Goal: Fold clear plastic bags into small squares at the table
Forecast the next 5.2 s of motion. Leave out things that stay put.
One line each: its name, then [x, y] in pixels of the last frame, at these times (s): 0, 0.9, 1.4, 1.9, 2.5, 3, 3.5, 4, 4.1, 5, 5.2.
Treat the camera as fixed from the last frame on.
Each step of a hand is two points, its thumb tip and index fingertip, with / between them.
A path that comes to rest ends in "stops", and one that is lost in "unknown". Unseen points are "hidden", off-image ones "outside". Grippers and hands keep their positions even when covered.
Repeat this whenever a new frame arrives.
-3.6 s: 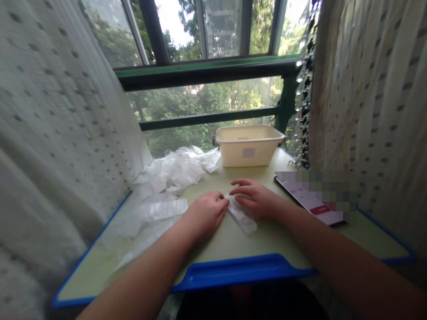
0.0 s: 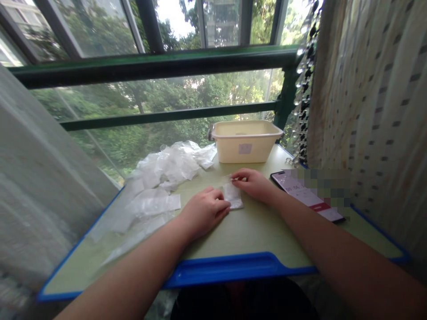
clear plastic bag: [232, 195] [233, 196] [233, 198] [234, 200] [232, 201] [227, 199] [229, 204] [230, 205] [230, 205] [233, 206] [234, 206]
left hand: [229, 209]/[229, 210] [230, 210]/[230, 212] [230, 210]/[230, 211] [231, 213]/[231, 211] [230, 209]/[228, 210] [225, 206]/[224, 199] [226, 210]/[229, 206] [227, 213]/[227, 213] [227, 212]/[227, 213] [224, 217]/[232, 215] [225, 213]/[228, 215]
right hand: [234, 182]/[231, 181] [231, 184]/[228, 182] [233, 192]/[226, 191] [232, 190]/[228, 180] [230, 194]/[228, 194] [233, 201]/[230, 202] [238, 209]/[230, 209] [221, 225]/[224, 194] [223, 225]/[225, 195] [227, 233]/[232, 190] [242, 216]/[234, 204]

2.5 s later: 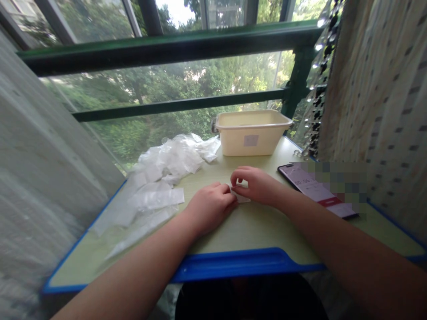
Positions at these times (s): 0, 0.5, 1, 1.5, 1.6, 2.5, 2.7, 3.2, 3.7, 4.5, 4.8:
clear plastic bag: [238, 195] [233, 193] [235, 198] [236, 198] [237, 199] [239, 199] [240, 200] [240, 200] [238, 199] [222, 175] [225, 177]
left hand: [236, 202]/[234, 203] [231, 199]/[229, 193] [233, 203]/[235, 199] [233, 207]/[233, 206] [233, 206]/[233, 207] [230, 211]/[238, 209] [231, 207]/[234, 209] [235, 197]/[237, 195] [240, 199]/[237, 200] [220, 168]/[220, 165] [222, 172]/[221, 163]
right hand: [236, 187]/[234, 187] [240, 194]/[236, 196] [244, 203]/[236, 203] [227, 219]/[229, 187] [229, 219]/[231, 188] [233, 227]/[238, 183] [249, 210]/[241, 198] [251, 203]/[243, 203] [250, 198]/[239, 198] [228, 175]/[224, 179] [228, 174]/[224, 179]

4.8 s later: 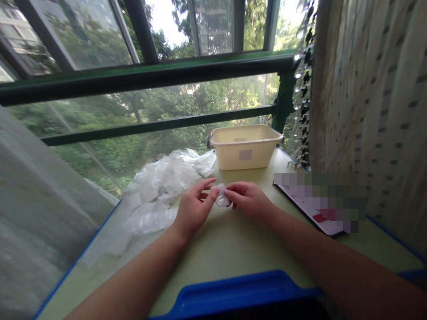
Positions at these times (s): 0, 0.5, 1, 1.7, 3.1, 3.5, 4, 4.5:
clear plastic bag: [222, 196] [221, 198] [219, 200] [214, 193] [219, 200] [215, 197] [217, 194] [223, 183]
left hand: [218, 191]/[217, 180] [217, 192]/[215, 194] [222, 194]/[220, 194] [212, 186]/[208, 186] [217, 191]/[215, 192] [216, 189]/[208, 183] [214, 187]/[216, 194] [214, 187]/[211, 181]
right hand: [224, 193]/[221, 197] [226, 194]/[221, 194] [221, 198]/[219, 194] [220, 201]/[221, 194] [222, 201]/[224, 196] [222, 197]/[224, 190] [222, 197]/[221, 197] [229, 190]/[227, 187]

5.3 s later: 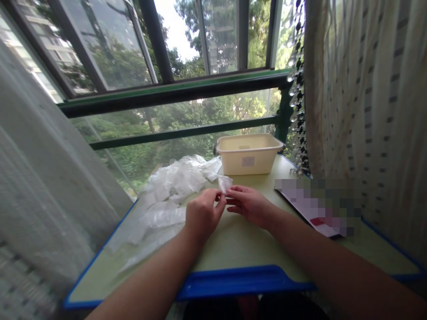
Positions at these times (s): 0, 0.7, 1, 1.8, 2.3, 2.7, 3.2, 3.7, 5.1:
clear plastic bag: [225, 185] [226, 185] [226, 186] [233, 192] [234, 190] [232, 190] [231, 195] [230, 200] [230, 202]
left hand: [222, 196]/[221, 197] [222, 197]/[220, 197] [222, 195]/[222, 191] [229, 198]/[230, 201] [226, 194]/[227, 203] [229, 195]/[226, 195] [228, 199]/[227, 189] [223, 200]/[225, 198] [228, 198]/[229, 200]
right hand: [226, 192]/[225, 192] [226, 192]/[226, 193] [224, 193]/[223, 194] [233, 194]/[228, 185] [235, 190]/[230, 191] [234, 192]/[228, 191] [235, 198]/[232, 197] [235, 201]/[231, 201] [233, 203]/[230, 205]

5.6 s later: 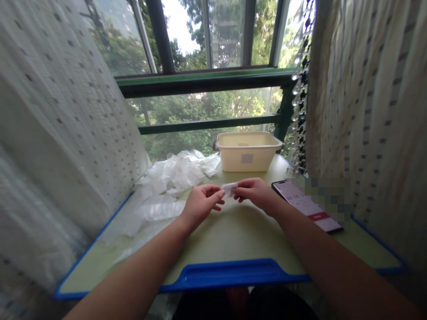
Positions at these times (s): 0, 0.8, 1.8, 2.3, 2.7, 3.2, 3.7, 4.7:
left hand: [226, 190]/[224, 190] [223, 189]/[221, 178] [213, 193]/[220, 183] [219, 192]/[219, 181] [223, 191]/[220, 177] [218, 184]/[215, 176] [222, 189]/[220, 179] [220, 193]/[217, 174]
right hand: [232, 190]/[229, 191] [229, 189]/[230, 194] [234, 189]/[227, 173] [232, 184]/[233, 183] [230, 188]/[231, 188] [231, 181]/[234, 184] [237, 176]/[239, 179] [247, 164]/[241, 171]

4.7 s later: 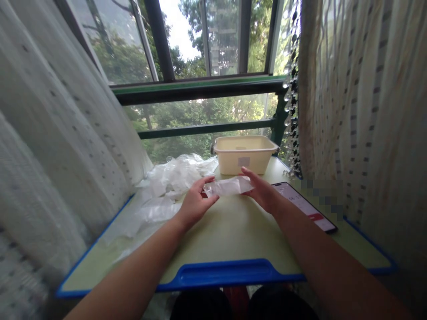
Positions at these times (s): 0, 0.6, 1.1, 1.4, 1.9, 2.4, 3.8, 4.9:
clear plastic bag: [228, 187] [226, 188] [225, 186] [227, 188] [230, 205] [219, 209] [236, 213] [228, 211]
left hand: [217, 196]/[214, 178] [212, 186]/[211, 182] [211, 189]/[208, 175] [211, 192]/[204, 176] [211, 207]/[209, 193] [214, 208]/[218, 191] [249, 220]/[241, 193] [222, 217]/[208, 200]
right hand: [242, 169]/[237, 175] [237, 184]/[234, 184] [241, 186]/[240, 190] [244, 180]/[242, 186] [244, 196]/[254, 205] [219, 222]/[222, 199] [233, 226]/[232, 199] unknown

